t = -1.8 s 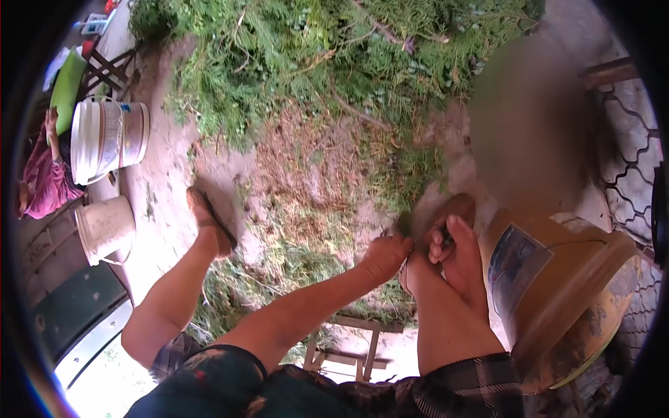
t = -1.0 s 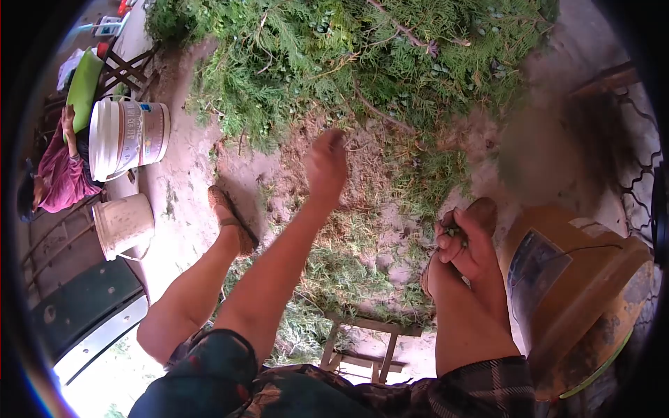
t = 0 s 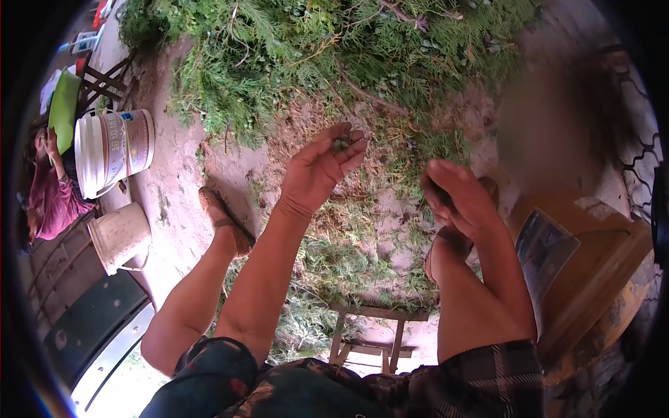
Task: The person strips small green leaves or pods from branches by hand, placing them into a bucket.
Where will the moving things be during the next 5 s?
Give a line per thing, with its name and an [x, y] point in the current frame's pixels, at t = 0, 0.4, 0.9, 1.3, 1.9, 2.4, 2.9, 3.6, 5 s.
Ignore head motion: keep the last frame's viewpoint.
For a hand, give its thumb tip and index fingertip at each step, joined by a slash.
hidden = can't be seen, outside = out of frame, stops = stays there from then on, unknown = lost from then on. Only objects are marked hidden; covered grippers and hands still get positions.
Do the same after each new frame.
handful of green pods: [447, 201] [444, 195] [440, 187] [448, 185] hidden hidden [425, 197] [435, 200] [426, 193]
left hand: [328, 137]/[348, 124] [387, 171]/[392, 160] [394, 166]/[419, 160] [438, 194]/[436, 172] [437, 200]/[428, 170] [413, 197]/[412, 193] [400, 193]/[400, 186] [381, 164]/[380, 155] [318, 126]/[316, 117]
right hand: [434, 163]/[432, 183] [418, 170]/[415, 163] [442, 171]/[434, 172] [459, 161]/[447, 167] [448, 178]/[434, 180] [435, 182]/[429, 186] [427, 183]/[422, 188] [433, 181]/[427, 193] [427, 174]/[418, 180]

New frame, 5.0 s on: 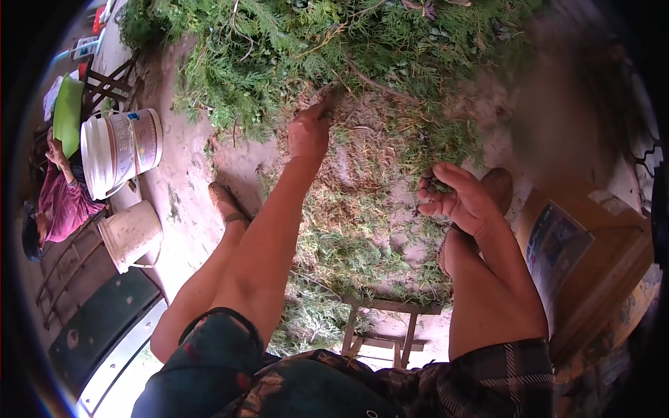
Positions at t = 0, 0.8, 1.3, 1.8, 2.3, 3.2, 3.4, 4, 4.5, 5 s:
handful of green pods: [439, 185] [441, 188] [449, 191] [444, 192] [428, 179] [453, 200] [450, 200] [438, 190] [436, 189] [432, 184]
left hand: [327, 117]/[325, 108] [296, 141]/[300, 128] [302, 125]/[299, 124] [298, 147]/[292, 138] [400, 181]/[399, 156] [310, 160]/[310, 157] [308, 137]/[301, 134] [311, 115]/[312, 108] [311, 121]/[314, 116] [379, 150]/[378, 135]
right hand: [440, 165]/[431, 172] [440, 167]/[432, 176] [446, 168]/[439, 176] [441, 171]/[434, 179] [412, 181]/[409, 179] [448, 171]/[444, 185] [442, 168]/[443, 186] [436, 166]/[428, 175] [436, 166]/[426, 173] [441, 159]/[426, 169]

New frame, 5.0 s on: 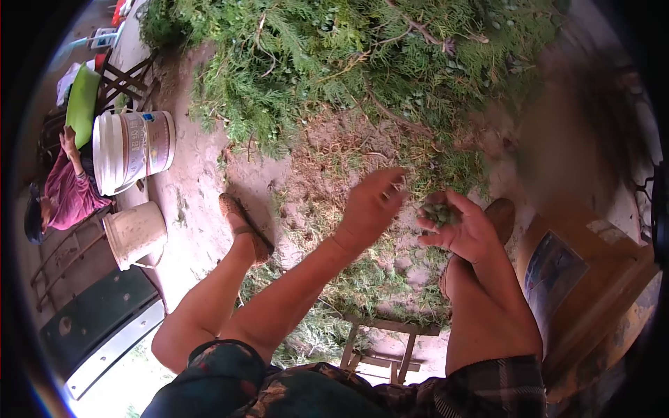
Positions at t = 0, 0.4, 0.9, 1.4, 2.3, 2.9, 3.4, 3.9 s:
handful of green pods: [440, 213] [452, 221] [450, 216] [452, 213] [452, 214] [457, 216] [457, 217] [445, 205]
small cluster of green pods: hidden hidden [319, 149] [324, 128] hidden hidden hidden [418, 201]
left hand: [392, 179]/[392, 164] [323, 125]/[316, 111] [310, 147]/[320, 136] [328, 129]/[327, 125] [317, 148]/[315, 142] [331, 130]/[329, 123] [344, 129]/[340, 124] [415, 203]/[416, 185]
right hand: [449, 190]/[435, 199] [451, 199]/[442, 207] [452, 195]/[442, 203] [456, 190]/[443, 199] [457, 192]/[446, 202] [462, 191]/[450, 204] [458, 188]/[449, 204] [433, 206]/[425, 203]

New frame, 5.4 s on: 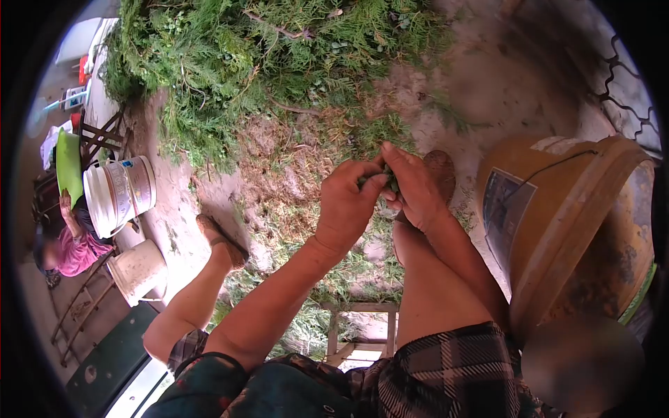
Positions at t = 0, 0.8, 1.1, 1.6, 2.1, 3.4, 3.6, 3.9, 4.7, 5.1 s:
handful of green pods: [390, 178] [385, 186] [380, 208] [312, 230] hidden hidden hidden hidden hidden hidden
small cluster of green pods: [365, 182] hidden hidden [233, 252] hidden hidden hidden hidden hidden hidden
left hand: [381, 176]/[377, 169] [368, 161]/[366, 168] [320, 192]/[315, 203] [184, 223]/[219, 231] [150, 267]/[164, 243] unknown
right hand: [388, 147]/[380, 168] [371, 169]/[372, 178] [371, 187]/[362, 193] [297, 178]/[279, 202] unknown

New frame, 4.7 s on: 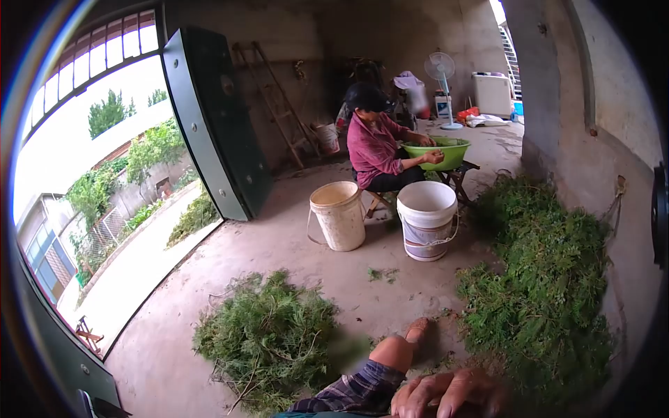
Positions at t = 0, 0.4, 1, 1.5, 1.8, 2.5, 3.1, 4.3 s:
left hand: [428, 369]/[434, 364] [390, 341]/[402, 322] [391, 330]/[410, 312] [394, 334]/[404, 307] [393, 323]/[406, 290] [286, 146]/[274, 119] [328, 268]/[328, 247] unknown
right hand: [499, 417]/outside [424, 365]/[364, 370] [405, 331]/[355, 332] [405, 342]/[357, 339] [414, 349]/[365, 344] [446, 324]/[443, 323] [466, 332]/[465, 330] unknown

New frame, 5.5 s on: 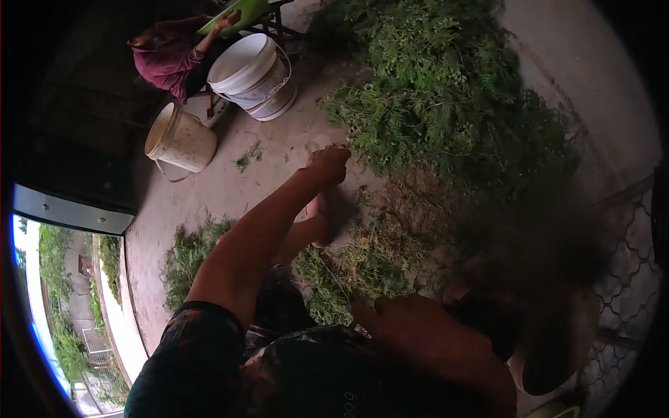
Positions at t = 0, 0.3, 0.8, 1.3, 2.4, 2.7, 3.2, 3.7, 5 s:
green cypress sprig: hidden hidden hidden hidden hidden hidden [408, 159] [419, 148] [457, 163]
left hand: [340, 171]/[345, 161] [373, 197]/[376, 195] [389, 162]/[388, 151] [395, 163]/[394, 160] [392, 152]/[394, 147] [406, 180]/[415, 172] [411, 164]/[402, 155] [407, 131]/[407, 130] [459, 176]/[452, 166]
right hand: [383, 338]/[375, 312] [476, 268]/[474, 251] [453, 227]/[450, 225] [451, 218]/[448, 219] [456, 225]/[452, 224] [455, 223]/[452, 224] [457, 225]/[454, 226] [459, 213]/[456, 213] [469, 167]/[467, 156]

